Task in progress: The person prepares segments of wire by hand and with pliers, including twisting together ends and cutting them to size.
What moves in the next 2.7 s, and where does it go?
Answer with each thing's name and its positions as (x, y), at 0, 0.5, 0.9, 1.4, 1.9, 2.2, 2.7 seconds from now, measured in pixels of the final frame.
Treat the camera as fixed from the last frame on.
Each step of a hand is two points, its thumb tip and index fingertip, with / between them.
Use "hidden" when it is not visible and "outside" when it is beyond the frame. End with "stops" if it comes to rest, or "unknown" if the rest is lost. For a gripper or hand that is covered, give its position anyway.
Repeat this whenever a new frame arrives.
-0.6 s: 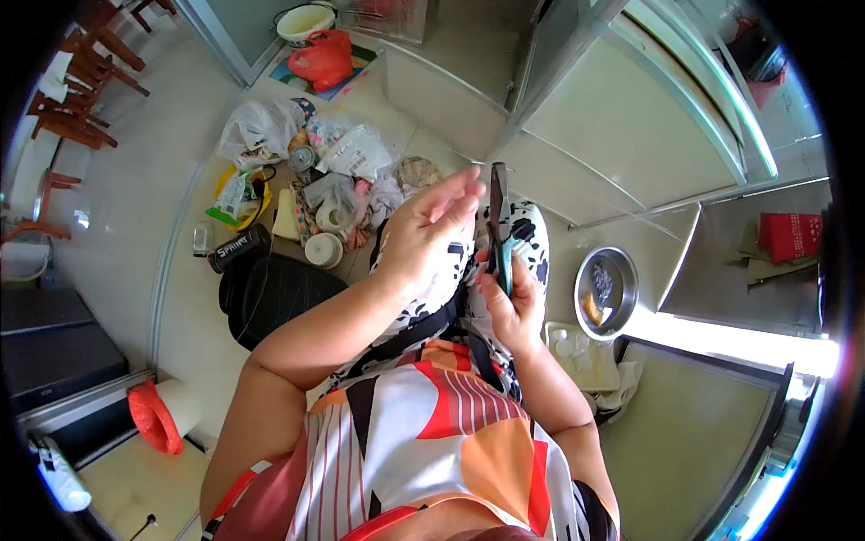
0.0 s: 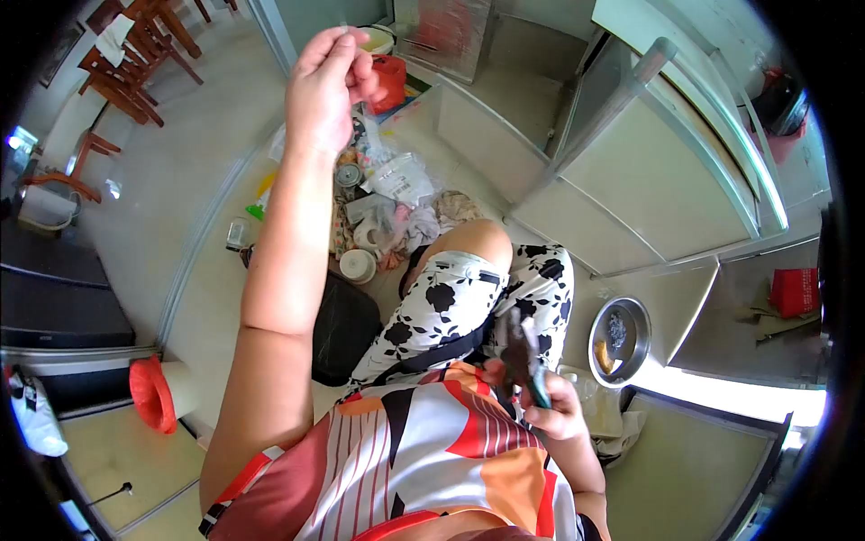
pliers with teal and black handles: (523, 362) (520, 293) (527, 291) (527, 292) (552, 321) (524, 331) (531, 333)
thin silver wire: hidden (614, 201) (558, 237) (561, 243) (649, 299) (582, 263) (574, 260)
left hand: (349, 38)/(367, 39) (484, 218)/(483, 205) (492, 240)/(495, 226) (483, 238)/(492, 224) (497, 301)/(503, 305) (497, 275)/(515, 262) (490, 281)/(516, 267)
right hand: (524, 417)/(520, 407) (513, 357)/(515, 347) (519, 353)/(522, 346) (520, 344)/(528, 340) (552, 343)/(573, 337) (523, 375)/(517, 366) (531, 384)/(521, 352)

